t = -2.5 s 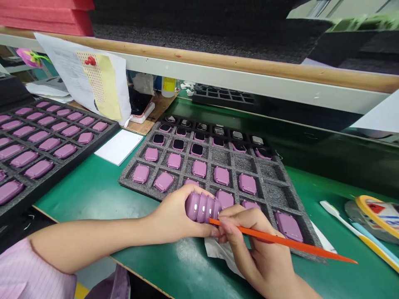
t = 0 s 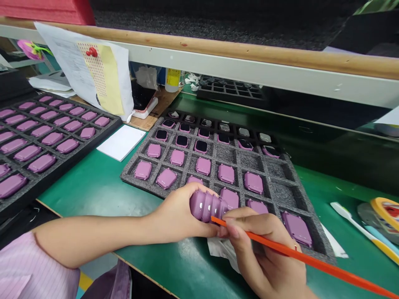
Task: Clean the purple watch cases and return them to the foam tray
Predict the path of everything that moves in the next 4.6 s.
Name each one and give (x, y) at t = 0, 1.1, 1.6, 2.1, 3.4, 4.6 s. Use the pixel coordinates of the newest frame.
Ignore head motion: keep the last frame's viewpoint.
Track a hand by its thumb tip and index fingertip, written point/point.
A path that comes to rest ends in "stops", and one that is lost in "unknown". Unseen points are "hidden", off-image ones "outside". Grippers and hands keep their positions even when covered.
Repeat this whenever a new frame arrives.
orange pointed stick: (296, 255) (287, 261) (282, 262) (285, 261) (356, 258) (356, 258)
flat folded white wipe: (334, 243) (334, 243) (334, 243) (334, 243) (334, 243) (242, 218)
right hand: (228, 222)/(229, 231) (219, 223)/(221, 237) (222, 224)/(223, 237) (220, 225)/(222, 237) (329, 230)/(326, 225) (239, 221)/(226, 211)

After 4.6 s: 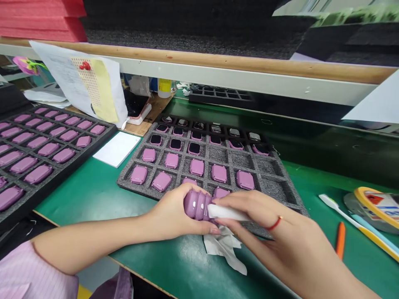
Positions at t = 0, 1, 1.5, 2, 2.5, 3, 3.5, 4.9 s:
flat folded white wipe: (228, 213) (207, 208) (206, 220) (199, 220) (196, 223) (190, 218) (193, 209) (342, 222)
left hand: (224, 237)/(207, 200) (221, 236)/(208, 200) (219, 236)/(210, 200) (214, 237)/(210, 203) (216, 238)/(211, 204) (216, 237)/(210, 204) (217, 235)/(209, 202) (216, 241)/(208, 201)
right hand: (227, 217)/(215, 208) (219, 212)/(209, 218) (217, 212)/(207, 219) (211, 220)/(203, 220) (210, 219)/(200, 219) (202, 217)/(194, 219) (203, 216)/(194, 217) (228, 242)/(223, 234)

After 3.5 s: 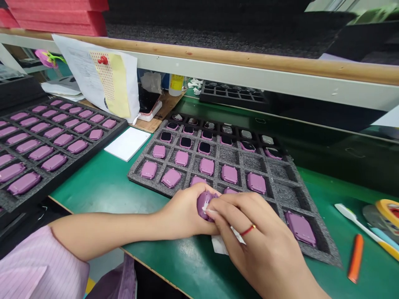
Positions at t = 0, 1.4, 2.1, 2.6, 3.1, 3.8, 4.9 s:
stack of purple watch cases: (206, 205) (212, 210) (206, 210) (214, 211) (211, 208) (212, 206) (215, 210)
crumpled white cloth: (220, 244) (232, 250) (212, 198) (286, 186) (237, 205) (246, 207) (253, 201)
flat folded white wipe: (206, 205) (364, 233) stops
left hand: (228, 233)/(220, 200) (227, 239)/(219, 199) (228, 236)/(221, 201) (231, 242)/(221, 200) (230, 235)/(216, 199) (232, 237)/(219, 199) (235, 240)/(215, 196)
right hand: (216, 213)/(207, 213) (239, 241)/(233, 233) (208, 200)/(204, 200) (260, 173)/(271, 184) (219, 203)/(215, 204) (230, 208)/(224, 210) (242, 196)/(232, 196)

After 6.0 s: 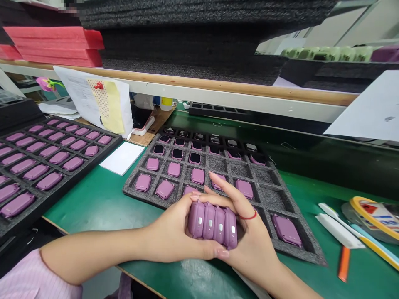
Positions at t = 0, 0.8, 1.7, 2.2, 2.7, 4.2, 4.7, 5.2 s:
stack of purple watch cases: (213, 224) (219, 229) (223, 236) (223, 235) (220, 236) (208, 241) (204, 229) (203, 228)
left hand: (232, 259)/(224, 208) (233, 268)/(231, 215) (224, 261)/(240, 216) (219, 272)/(237, 219) (226, 245)/(227, 214) (226, 270)/(224, 224) (223, 256)/(217, 202) (218, 251)/(216, 190)
right hand: (196, 230)/(211, 176) (199, 237)/(217, 180) (209, 236)/(217, 186) (209, 234)/(221, 183) (206, 233)/(220, 187) (241, 203)/(220, 183) (205, 247)/(216, 209) (199, 231)/(198, 211)

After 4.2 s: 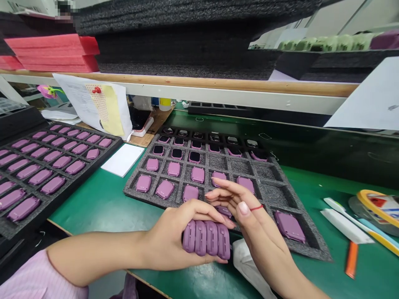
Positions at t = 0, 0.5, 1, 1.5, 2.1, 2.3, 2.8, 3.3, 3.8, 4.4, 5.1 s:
stack of purple watch cases: (206, 239) (203, 228) (202, 227) (204, 224) (201, 211) (199, 213) (198, 214) (199, 211) (196, 210) (194, 203) (198, 207)
flat folded white wipe: (346, 226) (346, 226) (346, 226) (346, 226) (346, 226) (346, 226) (346, 226) (346, 226) (346, 226) (346, 226) (242, 209)
left hand: (225, 267)/(222, 222) (222, 254)/(215, 200) (218, 249)/(214, 188) (219, 249)/(216, 190) (211, 227)/(211, 181) (212, 235)/(215, 186) (215, 239)/(213, 193) (218, 242)/(210, 203) (209, 205)/(201, 194) (210, 213)/(203, 189) (216, 223)/(209, 199)
right hand: (238, 201)/(217, 181) (203, 245)/(213, 207) (198, 230)/(196, 210) (202, 231)/(201, 206) (214, 222)/(213, 199) (208, 223)/(209, 199) (213, 224)/(205, 207) (220, 215)/(218, 221) (218, 209)/(214, 211) (322, 192)/(311, 192) (230, 203)/(228, 201)

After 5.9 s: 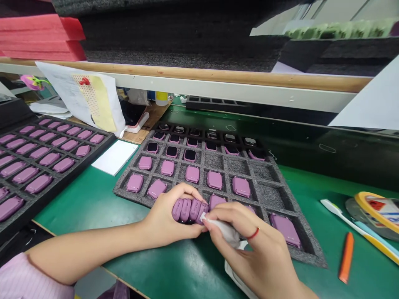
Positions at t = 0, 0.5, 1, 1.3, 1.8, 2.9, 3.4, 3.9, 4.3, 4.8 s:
stack of purple watch cases: (190, 211) (189, 210) (189, 209) (190, 211) (190, 208) (191, 209) (187, 224) (185, 220) (180, 209) (185, 216)
crumpled white cloth: (238, 278) (238, 278) (238, 278) (238, 278) (238, 278) (238, 278) (238, 278) (244, 261) (204, 219) (222, 206)
flat folded white wipe: (222, 228) (222, 220) (225, 223) (226, 230) (225, 219) (228, 208) (389, 242) outside stops
left hand: (209, 226)/(200, 201) (210, 226)/(200, 200) (210, 229)/(200, 202) (210, 229)/(200, 201) (207, 226)/(198, 200) (213, 227)/(198, 200) (215, 254)/(203, 206) (211, 246)/(206, 209) (206, 234)/(199, 203) (213, 245)/(203, 207)
right hand: (211, 215)/(208, 214) (213, 214)/(209, 214) (214, 216)/(209, 215) (215, 214)/(210, 214) (213, 212)/(209, 212) (219, 199)/(216, 200) (366, 229)/(377, 236) (245, 256)/(238, 255) (205, 207)/(202, 214) (229, 195)/(227, 198)

